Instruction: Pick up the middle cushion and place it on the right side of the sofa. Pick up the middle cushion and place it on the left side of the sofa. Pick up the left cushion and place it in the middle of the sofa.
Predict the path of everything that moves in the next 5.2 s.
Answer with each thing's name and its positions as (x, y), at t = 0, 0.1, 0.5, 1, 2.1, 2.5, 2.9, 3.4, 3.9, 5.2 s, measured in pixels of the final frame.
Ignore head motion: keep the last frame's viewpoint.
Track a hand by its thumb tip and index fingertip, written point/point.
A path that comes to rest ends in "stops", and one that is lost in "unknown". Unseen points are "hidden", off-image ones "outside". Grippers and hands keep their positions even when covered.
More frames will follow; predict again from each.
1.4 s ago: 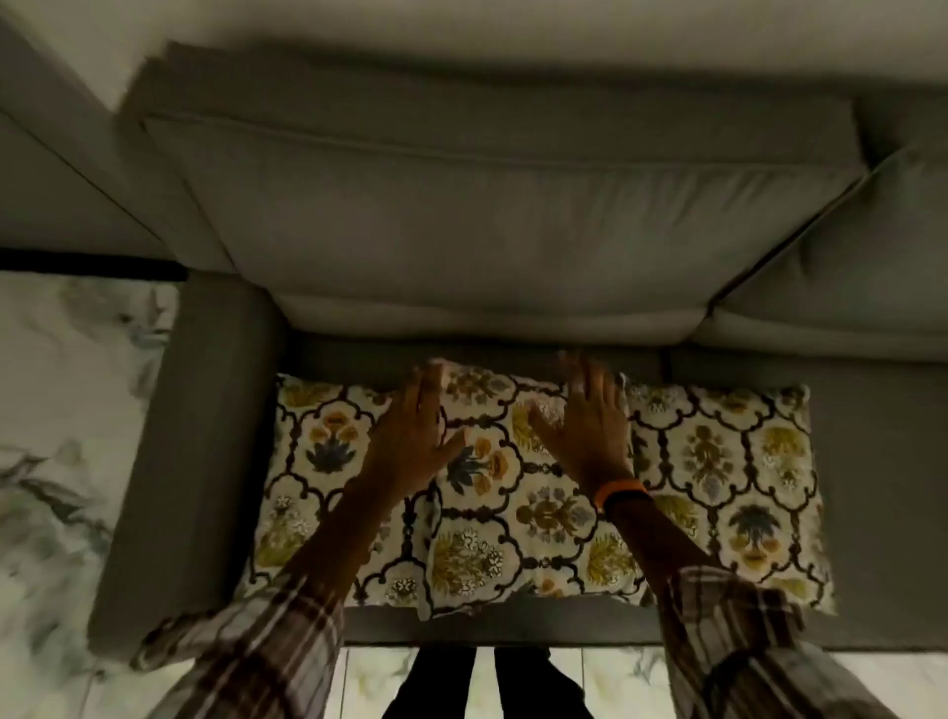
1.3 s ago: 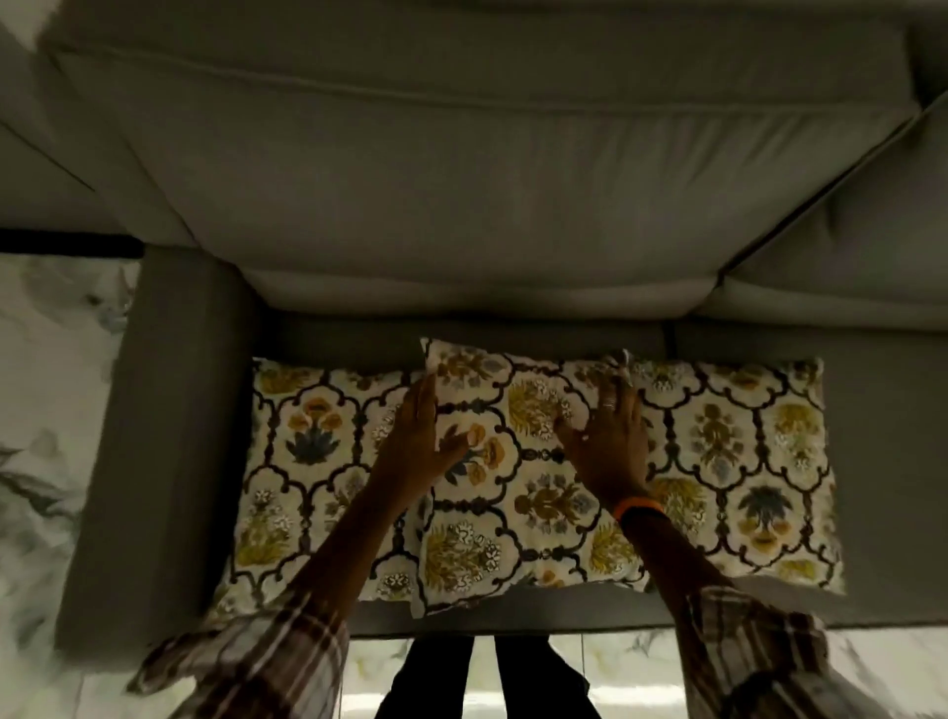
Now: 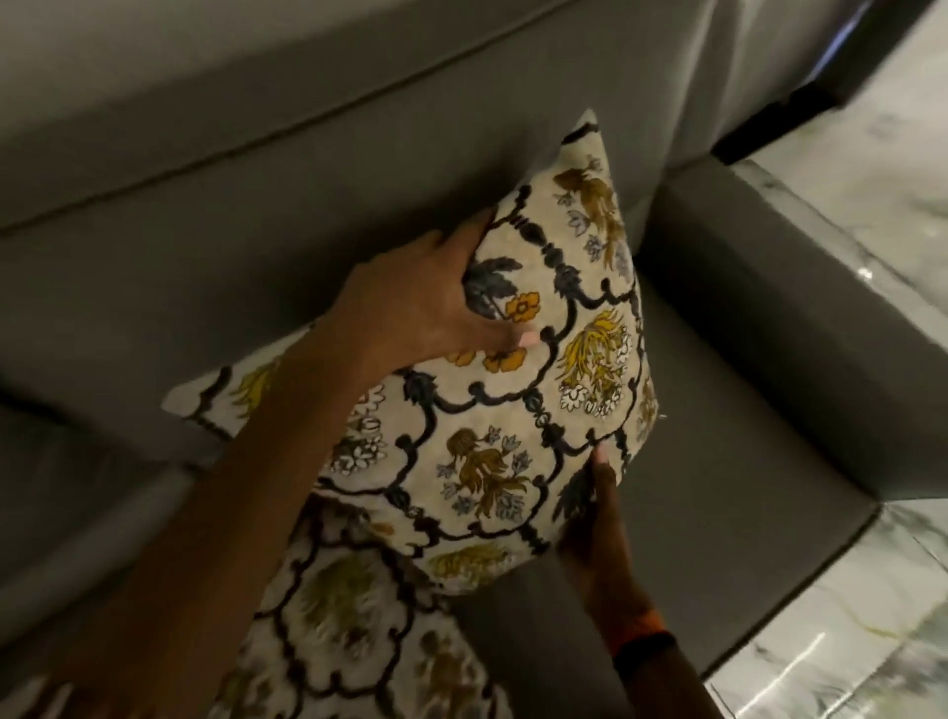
floral patterned cushion: (481, 393) (557, 340) (620, 266) (618, 272) (638, 277) stops
floral patterned cushion: (355, 630) (355, 630) (355, 630) (355, 630) (314, 691) (311, 643) (309, 497) (222, 534) (140, 569) outside
left hand: (552, 335)/(497, 202) (642, 292)/(599, 169) (703, 230)/(689, 121) (704, 229)/(709, 125) outside/(189, 689) (217, 669)/(180, 600) (219, 615)/(168, 518) unknown

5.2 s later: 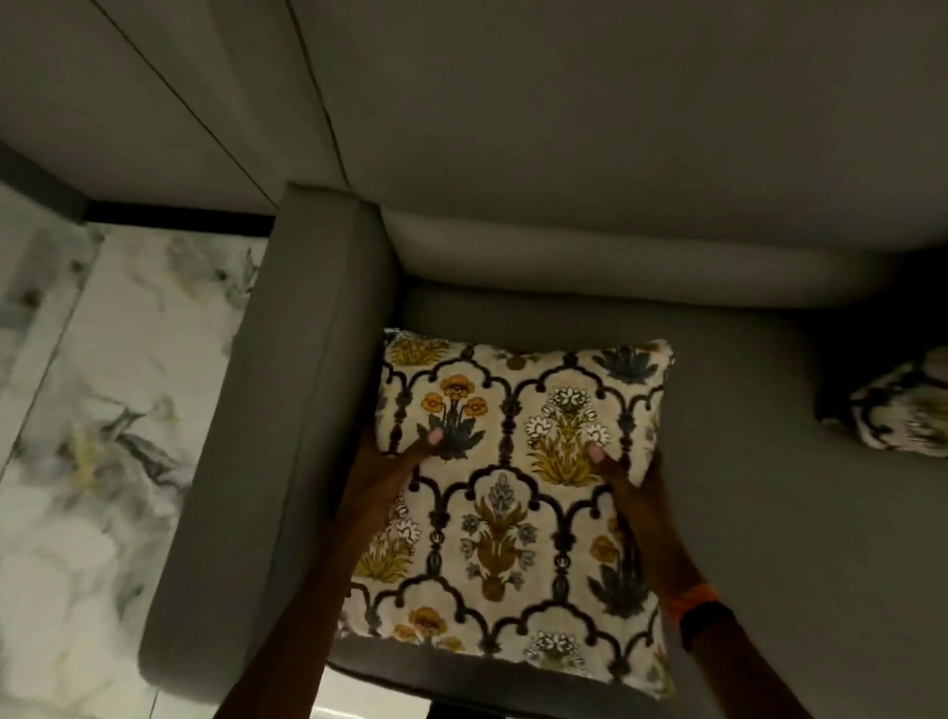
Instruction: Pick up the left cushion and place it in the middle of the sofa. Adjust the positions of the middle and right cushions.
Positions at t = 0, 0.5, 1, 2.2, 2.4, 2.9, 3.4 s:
floral patterned cushion: (907, 403) (907, 403) (907, 403) outside outside outside outside
floral patterned cushion: (511, 504) (497, 258) (507, 267) (730, 327) (730, 327) (730, 327) hidden
left hand: (441, 437)/(391, 416) (453, 336)/(370, 259) (445, 346)/(358, 273) outside outside/(911, 336) outside outside
right hand: (587, 440)/(655, 417) (596, 317)/(637, 266) (587, 331)/(657, 280) outside outside outside outside

